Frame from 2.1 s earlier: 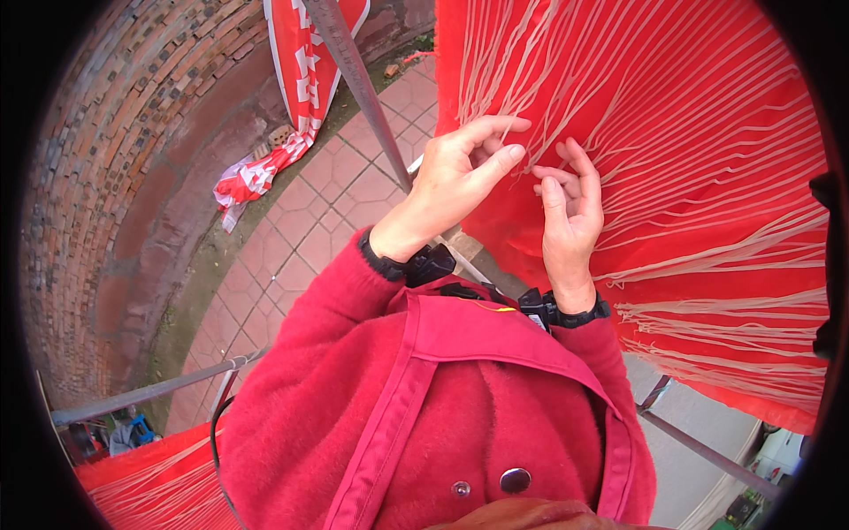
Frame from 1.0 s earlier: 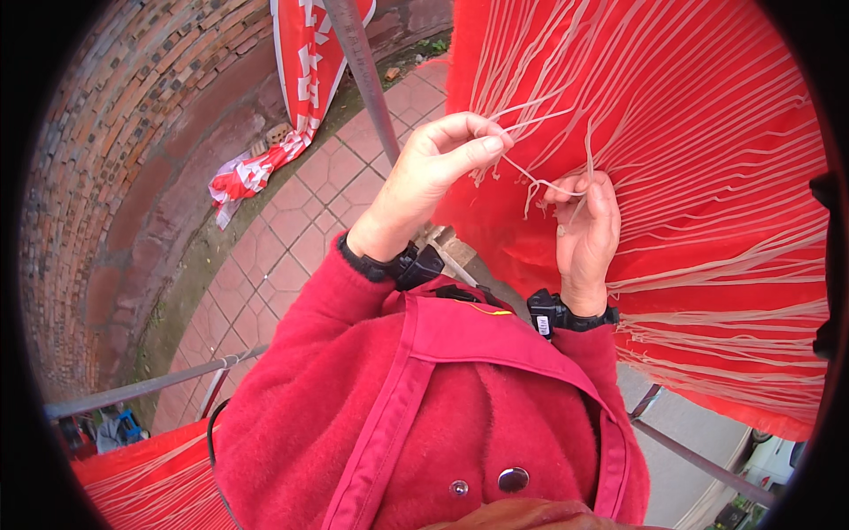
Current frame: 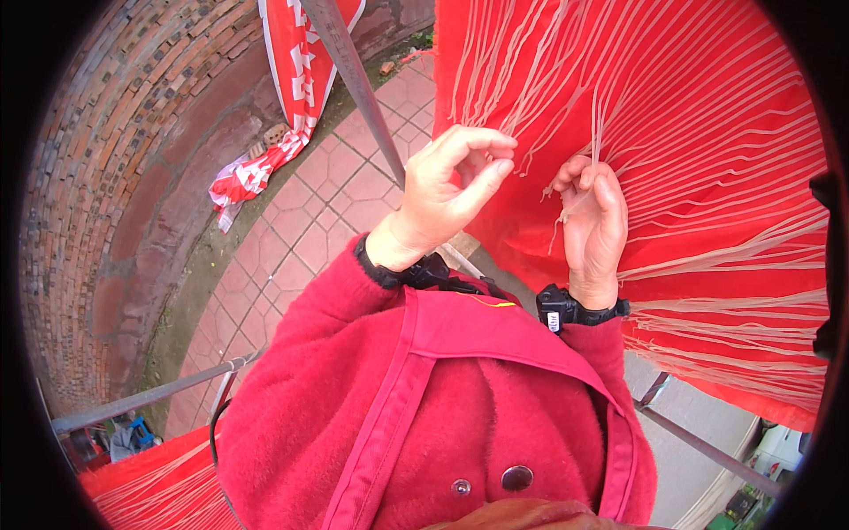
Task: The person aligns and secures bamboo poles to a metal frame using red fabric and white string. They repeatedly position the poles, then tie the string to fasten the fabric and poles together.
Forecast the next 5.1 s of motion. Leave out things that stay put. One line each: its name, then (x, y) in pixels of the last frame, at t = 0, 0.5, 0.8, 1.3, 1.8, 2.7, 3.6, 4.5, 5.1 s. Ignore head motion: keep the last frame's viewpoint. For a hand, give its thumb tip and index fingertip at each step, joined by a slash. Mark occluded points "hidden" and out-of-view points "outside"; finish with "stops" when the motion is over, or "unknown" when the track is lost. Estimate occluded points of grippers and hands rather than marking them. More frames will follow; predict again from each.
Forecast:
thin cream strands: (596, 143) (580, 116) (580, 116) (553, 145) (551, 168) (555, 168) (585, 164) (554, 175) (563, 193)
left hand: (502, 168)/(503, 136) (519, 174)/(526, 133) (515, 177)/(523, 139) (520, 168)/(524, 135) (523, 166)/(519, 138) (532, 163)/(526, 151) (508, 151)/(501, 141) (531, 192)/(530, 178) (539, 202)/(537, 193)
right hand: (603, 172)/(587, 174) (538, 161)/(556, 133) (538, 136)/(541, 129) (539, 164)/(537, 162) (548, 205)/(543, 206) (548, 223)/(541, 222) (574, 224)/(567, 219) (537, 200)/(521, 198) (555, 211)/(536, 208)

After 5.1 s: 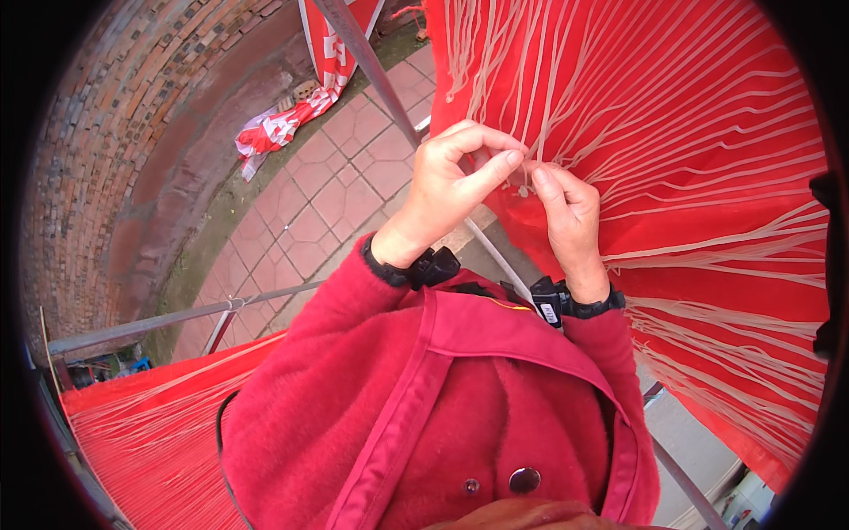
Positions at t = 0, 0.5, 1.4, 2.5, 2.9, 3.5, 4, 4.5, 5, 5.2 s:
thin cream strands: (539, 146) (535, 137) (567, 150) (556, 155) (576, 148) (574, 147) (563, 150) (563, 146) (535, 153) (538, 152)
left hand: (514, 156)/(515, 147) (458, 119)/(473, 118) (561, 180)/(560, 172) (511, 168)/(520, 171) (521, 178)/(520, 147) (514, 202)/(524, 183) (517, 204)/(527, 178) (513, 195)/(521, 177) (509, 202)/(510, 178) (509, 201)/(511, 180)
right hand: (536, 170)/(517, 165) (526, 161)/(505, 155) (566, 189)/(551, 182) (573, 196)/(561, 195) (579, 191)/(567, 187) (572, 183)/(558, 182) (532, 202)/(544, 184) (537, 193)/(549, 175) (540, 189)/(551, 170) (540, 188)/(550, 167)

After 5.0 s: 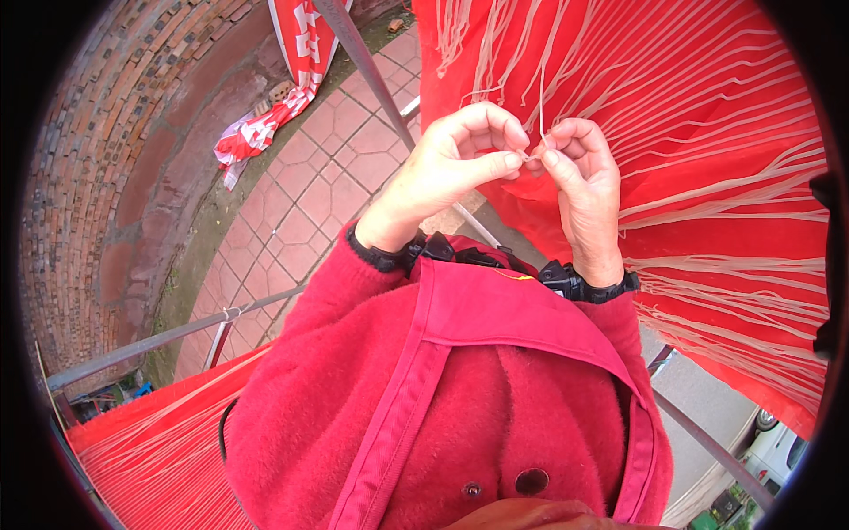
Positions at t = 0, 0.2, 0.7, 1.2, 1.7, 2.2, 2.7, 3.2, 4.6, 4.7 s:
thin cream strands: (541, 113) (543, 112) (524, 94) (544, 54) hidden hidden hidden hidden hidden hidden
thin cream strand: hidden hidden hidden hidden (585, 33) (569, 71) (574, 92) (589, 91) (550, 10) (559, 30)
thin cream strand: hidden hidden hidden hidden (596, 42) (580, 77) (587, 103) (594, 91) (634, 57) (620, 65)
left hand: (520, 162)/(518, 139) (520, 162)/(518, 141) (490, 143)/(491, 127) (526, 103)/(538, 81) (566, 63)/(561, 51) (550, 108)/(550, 105) (555, 128)/(556, 126) (569, 146)/(570, 128) (520, 6)/(553, 26) (524, 23)/(552, 43)
right hand: (548, 148)/(557, 130) (547, 148)/(555, 128) (511, 171)/(509, 142) (527, 163)/(516, 145) (562, 124)/(572, 85) (565, 122)/(562, 111) (578, 138)/(574, 121) (595, 132)/(593, 103) (653, 83)/(619, 75) (648, 91)/(614, 74)

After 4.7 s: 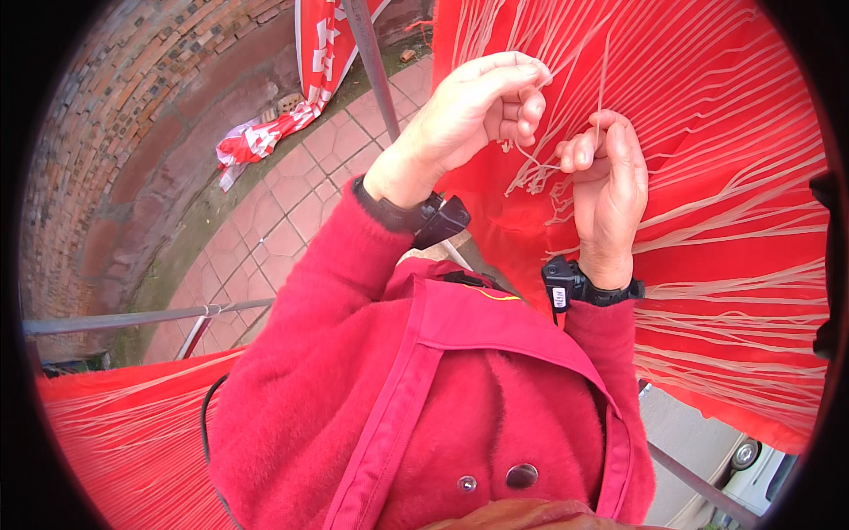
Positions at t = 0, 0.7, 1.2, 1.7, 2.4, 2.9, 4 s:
thin cream strand: (552, 74) (516, 111) (515, 134) (508, 114) (494, 106) (489, 110) (541, 69)
thin cream strand: (600, 106) (595, 127) (563, 145) (586, 143) (607, 147) (601, 152) (576, 124)
left hand: (524, 66)/(545, 84) (500, 128)/(506, 134) (502, 150)/(506, 161) (486, 122)/(494, 139) (474, 114)/(482, 127) (471, 128)/(477, 130) (551, 121)/(540, 102)
right hand: (621, 127)/(594, 113) (589, 157)/(569, 131) (556, 180)/(537, 155) (574, 178)/(557, 166) (606, 189)/(589, 172) (592, 198)/(571, 176) (544, 180)/(536, 159)

